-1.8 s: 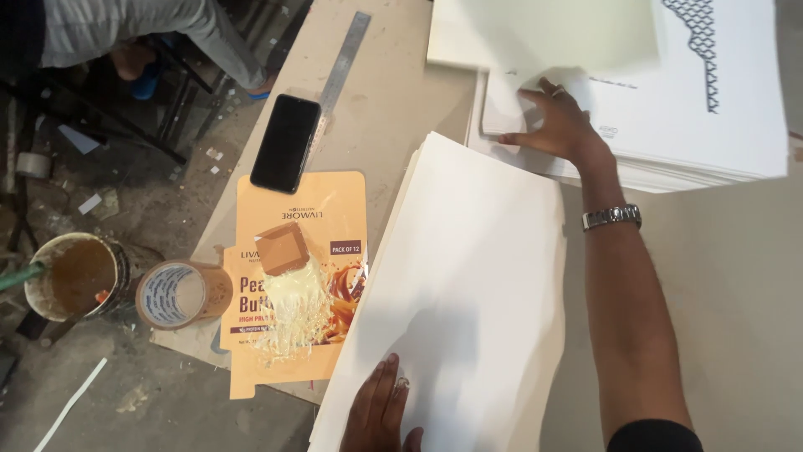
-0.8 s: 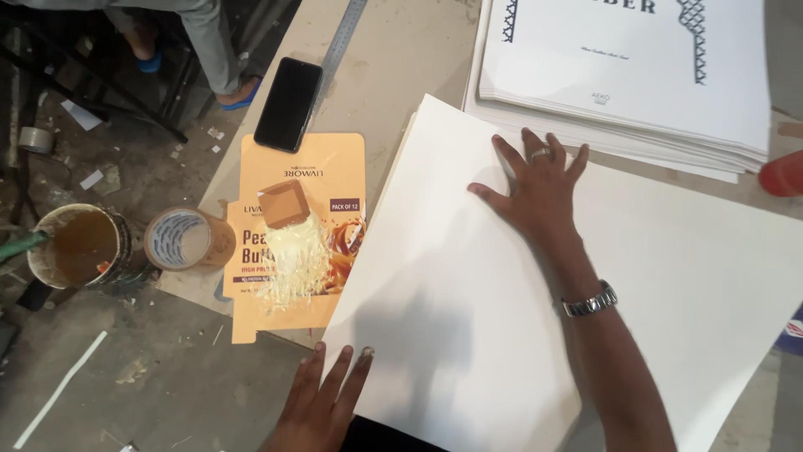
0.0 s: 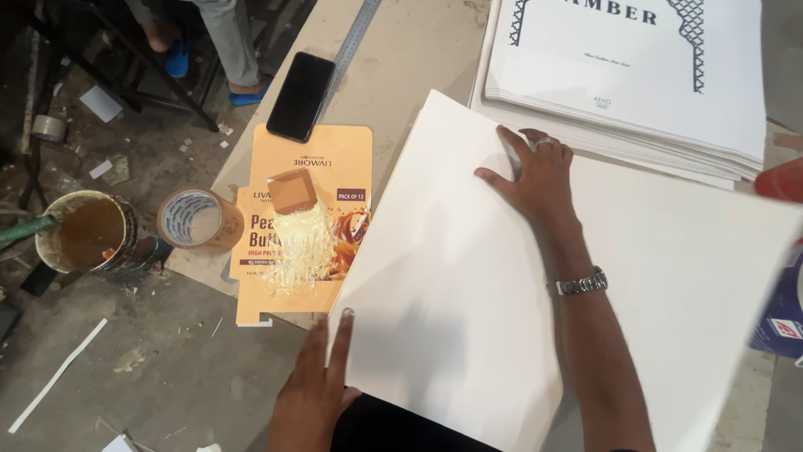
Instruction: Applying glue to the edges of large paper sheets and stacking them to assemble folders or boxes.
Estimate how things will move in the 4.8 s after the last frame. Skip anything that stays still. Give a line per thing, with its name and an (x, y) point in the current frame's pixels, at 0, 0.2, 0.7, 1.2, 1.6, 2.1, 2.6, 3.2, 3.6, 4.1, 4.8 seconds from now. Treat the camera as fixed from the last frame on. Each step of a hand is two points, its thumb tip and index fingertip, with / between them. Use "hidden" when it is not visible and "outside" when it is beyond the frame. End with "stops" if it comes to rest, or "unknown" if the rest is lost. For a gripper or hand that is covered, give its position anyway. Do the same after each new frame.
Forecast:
left hand: (360, 394)/(349, 306) (361, 396)/(354, 310) (358, 392)/(357, 304) (359, 393)/(358, 303) (360, 393)/(359, 303) (361, 392)/(354, 305) (352, 386)/(349, 297) (329, 292)/(303, 241) (343, 252)/(326, 222) (324, 278)/(318, 260) (368, 197)/(385, 178)
right hand: (478, 175)/(503, 132) (481, 176)/(507, 131) (481, 175)/(508, 130) (481, 175)/(508, 131) (481, 172)/(508, 131) (481, 168)/(507, 132) (455, 212)/(475, 177) (446, 238)/(481, 192) (451, 234)/(485, 192) stops

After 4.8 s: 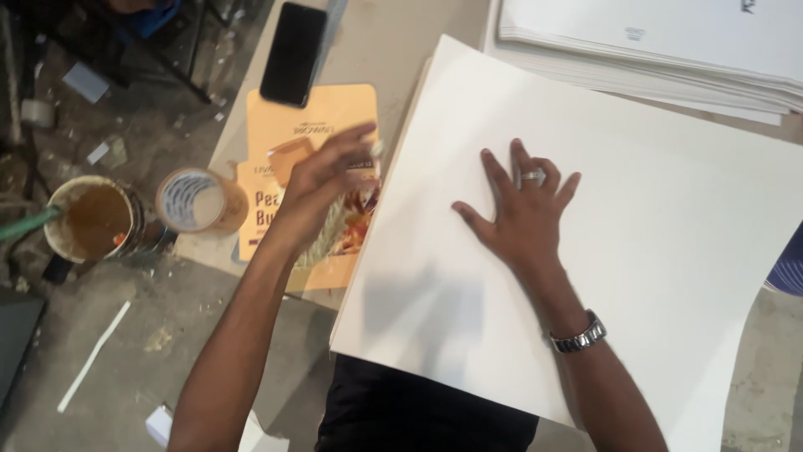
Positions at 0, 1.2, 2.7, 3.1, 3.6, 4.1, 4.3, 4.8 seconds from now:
left hand: (359, 180)/(375, 157) (410, 81)/(430, 67) (401, 125)/(417, 121) (372, 207)/(389, 209) (329, 324)/(351, 334) (331, 313)/(348, 316) (311, 355)/(326, 370) (299, 335)/(336, 355)
right hand: (456, 208)/(490, 157) (464, 212)/(498, 163) (466, 216)/(500, 166) (470, 214)/(503, 164) (475, 212)/(510, 171) stops

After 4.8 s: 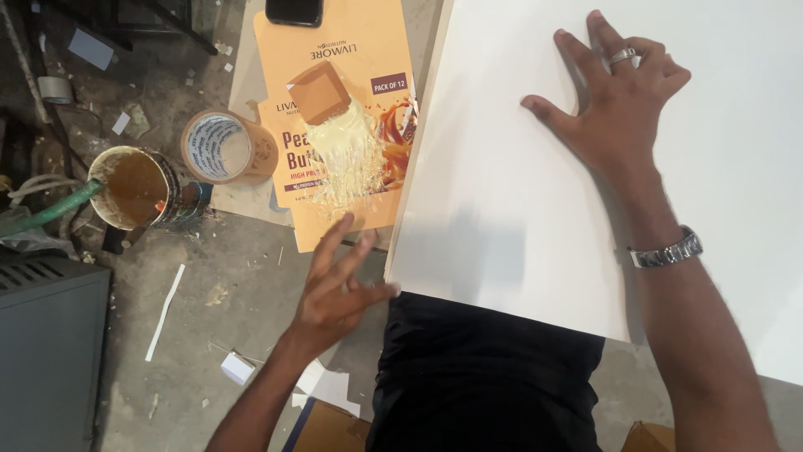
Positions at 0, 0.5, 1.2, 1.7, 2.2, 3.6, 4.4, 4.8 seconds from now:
large white printed paper sheet: (615, 157) (615, 157) (615, 157) (615, 157) (615, 157) (615, 157) outside outside
left hand: (354, 276)/(396, 290) (355, 283)/(394, 298) outside (409, 8)/(444, 16) (412, 164)/(419, 121) (463, 313)/(488, 252) (515, 257)/(497, 199) (508, 252)/(472, 193)
right hand: (528, 111)/(567, 49) (530, 105)/(570, 46) (514, 115)/(557, 53) (518, 114)/(559, 53) (522, 111)/(564, 53) (504, 204)/(532, 136) (604, 98)/(604, 27) outside

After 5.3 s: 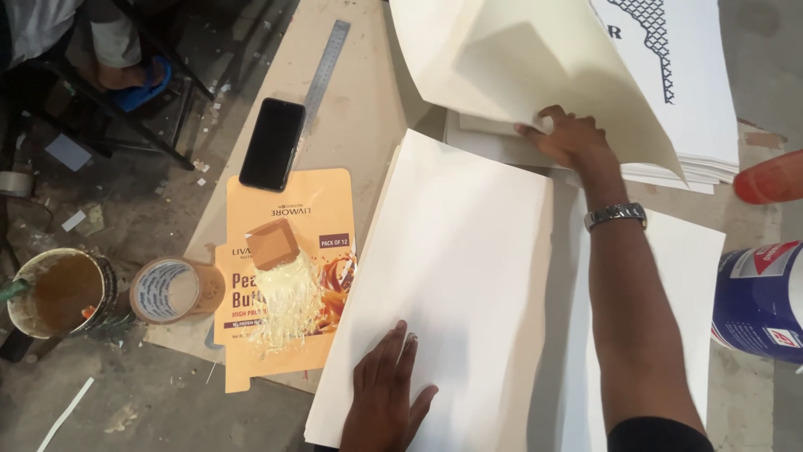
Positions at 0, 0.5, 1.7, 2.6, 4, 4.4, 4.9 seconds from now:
large white printed paper sheet: (540, 63) (549, 66) (609, 131) stops
left hand: (433, 391)/(411, 338) (421, 388)/(404, 340) (303, 332)/(286, 298) (302, 341)/(300, 320) (410, 143)/(417, 138) stops
right hand: (517, 129)/(544, 112) (519, 123)/(539, 111) (444, 278)/(456, 239) (443, 273)/(455, 235) (438, 277)/(455, 234) stops

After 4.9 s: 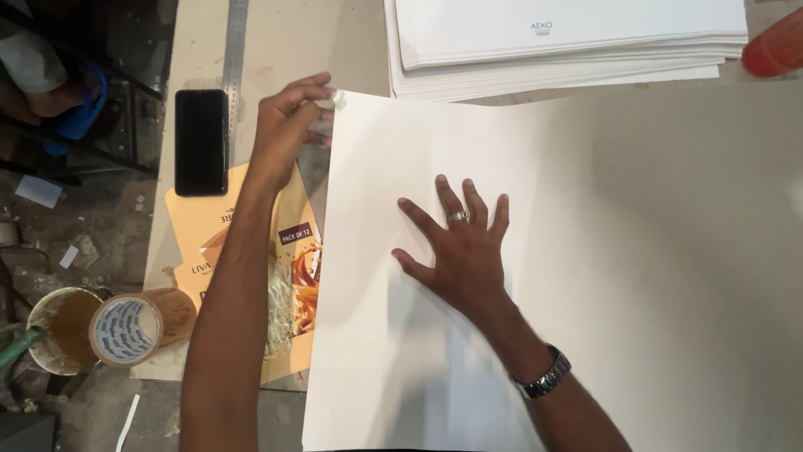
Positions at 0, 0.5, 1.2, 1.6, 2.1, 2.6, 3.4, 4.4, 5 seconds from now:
left hand: (319, 109)/(336, 99) (321, 131)/(337, 128) (315, 304)/(329, 296) (309, 418)/(319, 412) (308, 365)/(319, 351) (314, 366)/(320, 360) (289, 407)/(306, 405) (308, 119)/(335, 95) (306, 196)/(330, 201)

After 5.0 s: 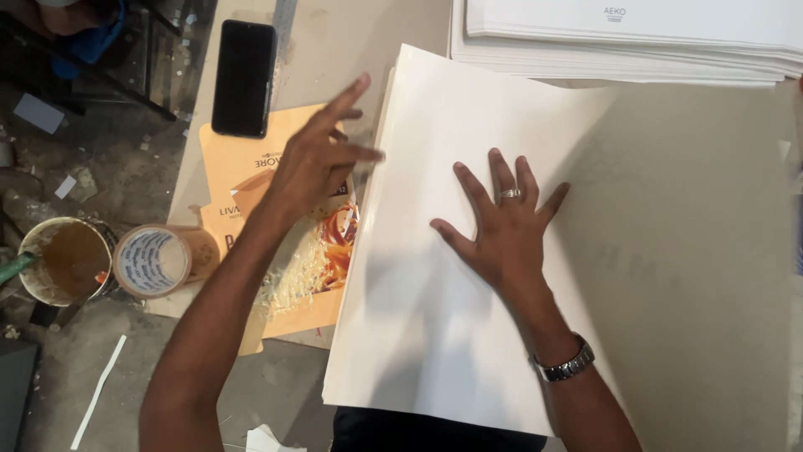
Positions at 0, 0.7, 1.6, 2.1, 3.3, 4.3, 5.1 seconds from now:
large white printed paper sheet: (555, 257) (555, 257) (555, 257) (555, 257) (657, 30) outside outside
left hand: (356, 149)/(381, 157) (319, 397)/(336, 399) (370, 365)/(374, 336) (430, 418)/(462, 345) (468, 367)/(456, 328) (458, 366)/(441, 322) (462, 363)/(442, 315)
right hand: (435, 226)/(458, 169) (443, 228)/(470, 175) (442, 227)/(471, 175) (484, 292)/(489, 248) (553, 101)/(550, 67) (510, 64)/outside (509, 63)/(536, 2)

